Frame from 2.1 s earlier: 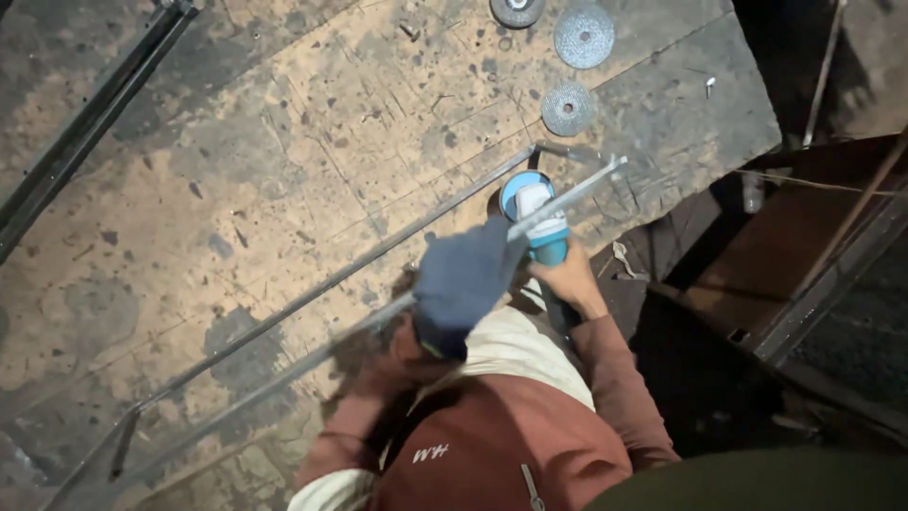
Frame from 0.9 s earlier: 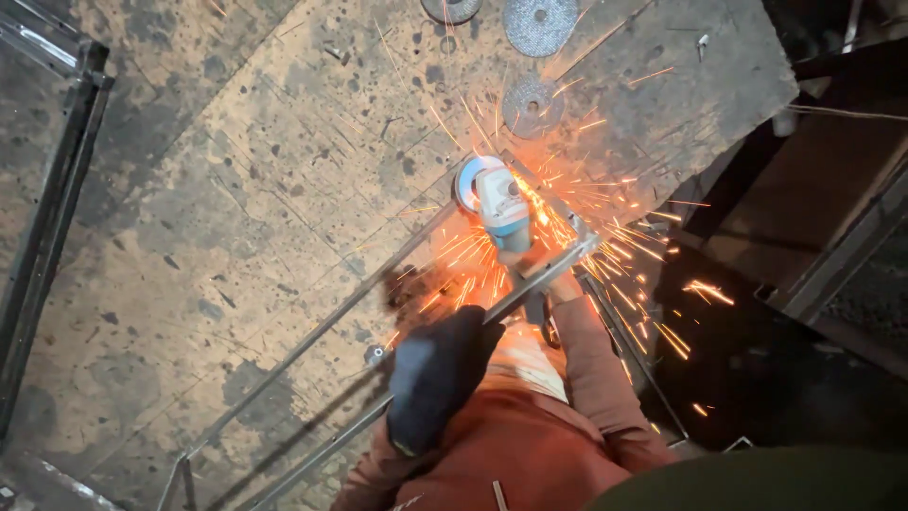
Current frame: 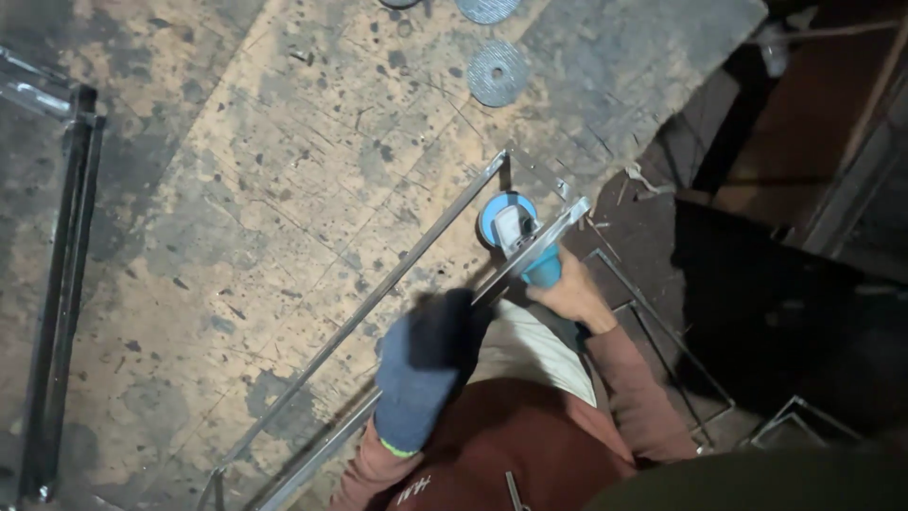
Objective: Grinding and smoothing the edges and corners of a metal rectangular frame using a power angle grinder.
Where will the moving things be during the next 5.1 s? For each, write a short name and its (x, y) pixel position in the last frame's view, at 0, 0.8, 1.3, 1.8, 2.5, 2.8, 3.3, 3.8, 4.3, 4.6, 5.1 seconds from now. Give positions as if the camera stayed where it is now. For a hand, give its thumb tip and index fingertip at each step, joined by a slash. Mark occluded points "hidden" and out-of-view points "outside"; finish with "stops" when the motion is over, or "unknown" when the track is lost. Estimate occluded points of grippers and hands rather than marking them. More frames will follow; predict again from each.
blue and silver angle grinder: (533, 258) (556, 241) (558, 239) (556, 246) (554, 244) (554, 244) (552, 251) (550, 246) (546, 237) (546, 246) (546, 232)
rectangular metal frame: (390, 348) (456, 318) (443, 318) (436, 326) (434, 321) (426, 324) (419, 324) (424, 323) (427, 324) (429, 320) (431, 317)
left hand: (489, 310)/(470, 309) (547, 287)/(531, 289) (544, 307)/(525, 306) (535, 310)/(516, 309) (532, 309)/(514, 307) (532, 311)/(515, 308) (531, 309)/(508, 312) (535, 317)/(514, 317) stops
right hand: (528, 290)/(541, 247) (545, 270)/(554, 238) (547, 267)/(553, 248) (549, 274)/(546, 256) (546, 273)/(546, 250) (544, 274)/(543, 247) (544, 282)/(550, 259) (542, 276)/(546, 252) (535, 262)/(538, 235) (540, 274)/(550, 246) (538, 259)/(537, 238)

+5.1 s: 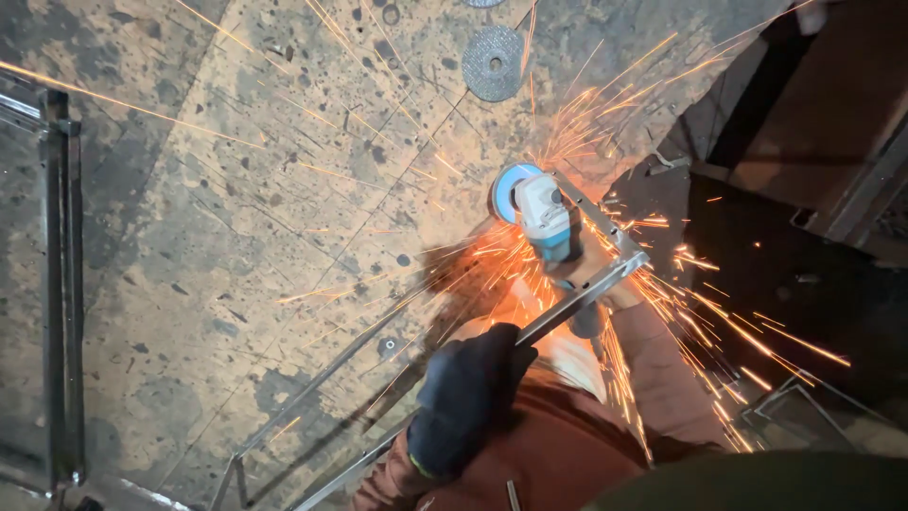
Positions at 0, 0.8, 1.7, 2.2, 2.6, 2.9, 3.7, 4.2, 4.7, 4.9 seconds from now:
blue and silver angle grinder: (552, 237) (551, 235) (559, 240) (557, 234) (564, 228) (568, 227) (574, 220) (590, 246) (630, 240) (644, 240)
rectangular metal frame: (423, 359) (421, 359) (401, 364) (367, 369) (342, 361) (334, 353) (320, 336) (311, 325) (301, 323) (298, 331)
left hand: (531, 355)/(511, 354) (532, 354)/(511, 355) (496, 328)/(480, 305) (450, 282)/(438, 271) (407, 252)/(389, 246) (378, 224)/(365, 216) (334, 170)/(328, 173) (335, 148)/(321, 150) (328, 165)/(310, 155) (379, 262)/(358, 250)
right hand: (543, 267)/(542, 243) (544, 263)/(546, 236) (546, 268)/(556, 238) (544, 264)/(554, 226) (551, 260)/(564, 221) (554, 257)/(563, 223) (562, 249)/(576, 215) (575, 278)/(584, 244) (612, 269)/(634, 238) (619, 265)/(642, 237)

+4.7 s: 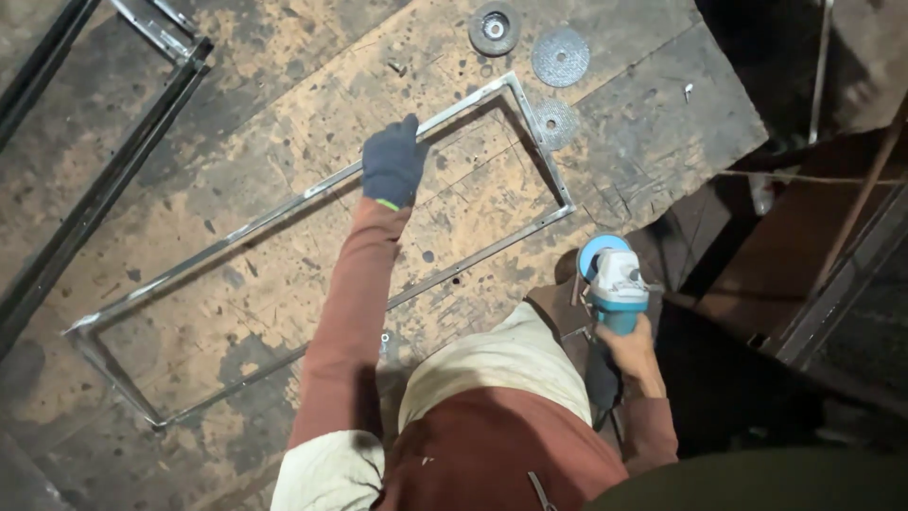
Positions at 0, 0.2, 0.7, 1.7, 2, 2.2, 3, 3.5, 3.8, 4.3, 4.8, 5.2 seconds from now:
blue and silver angle grinder: (616, 309) (628, 310) (644, 306) (650, 304) (628, 300) (625, 285) (607, 280) (605, 294) (588, 286) stops
rectangular metal frame: (329, 261) (329, 262) (296, 258) (240, 342) (281, 351) (284, 356) (233, 291) (232, 281) (233, 275) (238, 275) (242, 277) (248, 277)
left hand: (426, 144)/(416, 133) (430, 230)/(417, 215) (403, 268)/(394, 265) (314, 351)/(294, 350) (375, 370)/(368, 347) (389, 363)/(376, 353) (412, 226)/(390, 193) (394, 237)/(376, 206) (411, 231)/(387, 205) (414, 235)/(399, 215) (407, 238)/(399, 219) (413, 239)/(404, 222)
right hand: (597, 327)/(617, 312) (605, 323)/(625, 311) (616, 325)/(644, 311) (627, 324)/(658, 307) (609, 321)/(636, 302) (609, 309)/(636, 283) (586, 318)/(600, 282) (582, 328)/(591, 294) (565, 323)/(579, 285) (569, 326)/(592, 276) (574, 326)/(596, 273) (580, 328)/(600, 273)

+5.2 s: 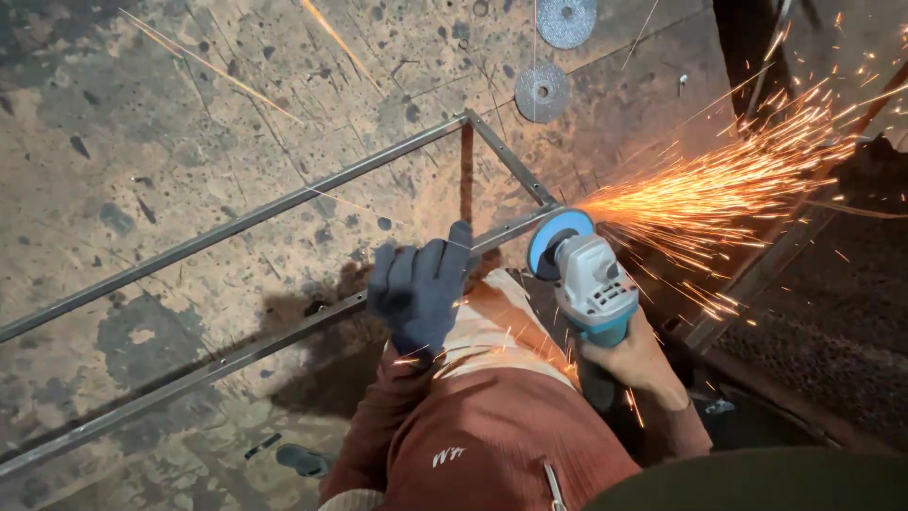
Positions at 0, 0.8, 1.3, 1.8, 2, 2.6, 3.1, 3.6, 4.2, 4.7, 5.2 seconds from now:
left hand: (463, 246)/(457, 225) (462, 245)/(453, 225) (473, 249)/(460, 225) (475, 251)/(460, 227) (472, 254)/(460, 229) (469, 251)/(460, 227) (477, 255)/(463, 228) (470, 258)/(462, 230) (480, 253)/(464, 229) (472, 255)/(462, 229) (470, 242)/(456, 224)
right hand: (583, 343)/(606, 290) (588, 346)/(612, 304) (589, 350)/(611, 300) (589, 354)/(610, 295) (587, 357)/(609, 295) (592, 357)/(603, 303) (588, 359)/(608, 300) (591, 361)/(606, 303) (589, 356)/(605, 301) (589, 355)/(601, 300) (581, 350)/(602, 308)

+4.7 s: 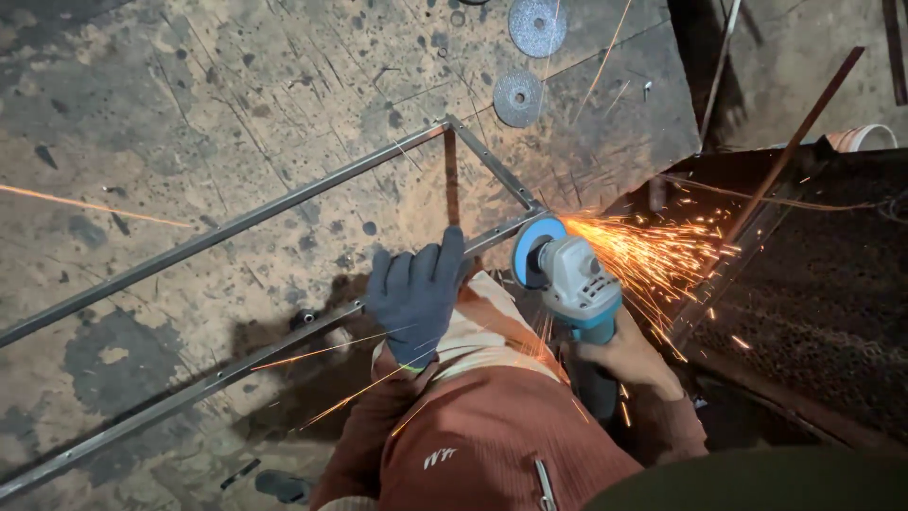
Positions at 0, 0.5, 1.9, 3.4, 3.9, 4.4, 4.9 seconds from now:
blue and silver angle grinder: (585, 302) (587, 306) (577, 292) (566, 291) (611, 262) (633, 184) (542, 158)
rectangular metal frame: (248, 291) (246, 292) (246, 283) (245, 299) (215, 292) (222, 251) (239, 195)
left hand: (460, 253)/(450, 228) (458, 241)/(443, 223) (457, 236)/(442, 220) (465, 238)/(446, 220) (445, 201)/(424, 167) (465, 162)/(433, 152) (447, 129)/(419, 127)
right hand: (576, 349)/(586, 294) (569, 345)/(587, 302) (558, 332)/(583, 289) (553, 333)/(571, 278) (581, 303)/(594, 264) (611, 228)/(602, 178) (543, 194)/(519, 161)

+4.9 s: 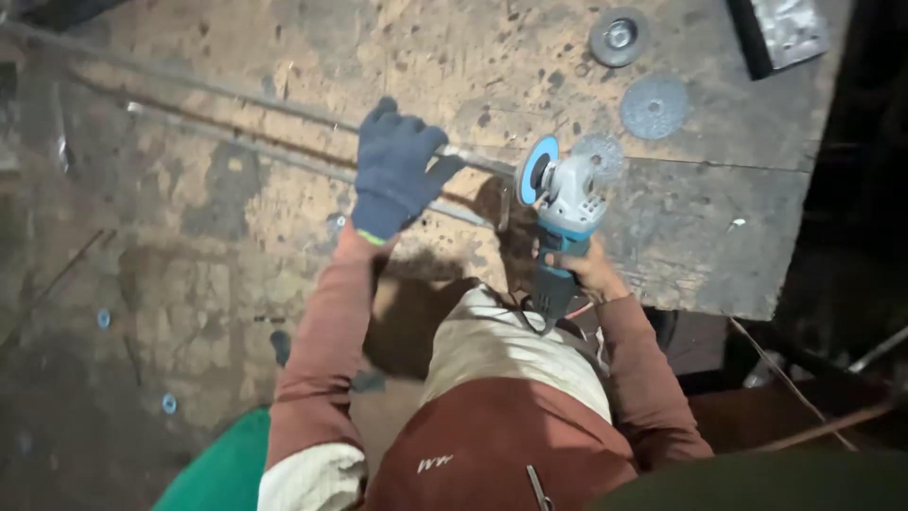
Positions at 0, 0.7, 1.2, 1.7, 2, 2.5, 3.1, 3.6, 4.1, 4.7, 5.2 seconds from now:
blue and silver angle grinder: (565, 230) (552, 225) (553, 225) (558, 218) (556, 218) (555, 216) (550, 222) (548, 225) (555, 239) (549, 247) (552, 246)
right hand: (549, 262)/(545, 224) (538, 255)/(534, 222) (537, 253)/(535, 220) (540, 242)/(543, 212) (538, 242)/(541, 211) (537, 243)/(537, 211) (534, 246)/(535, 215) (532, 248)/(532, 215) (543, 265)/(542, 228) (544, 279)/(532, 248) (545, 276)/(533, 243)

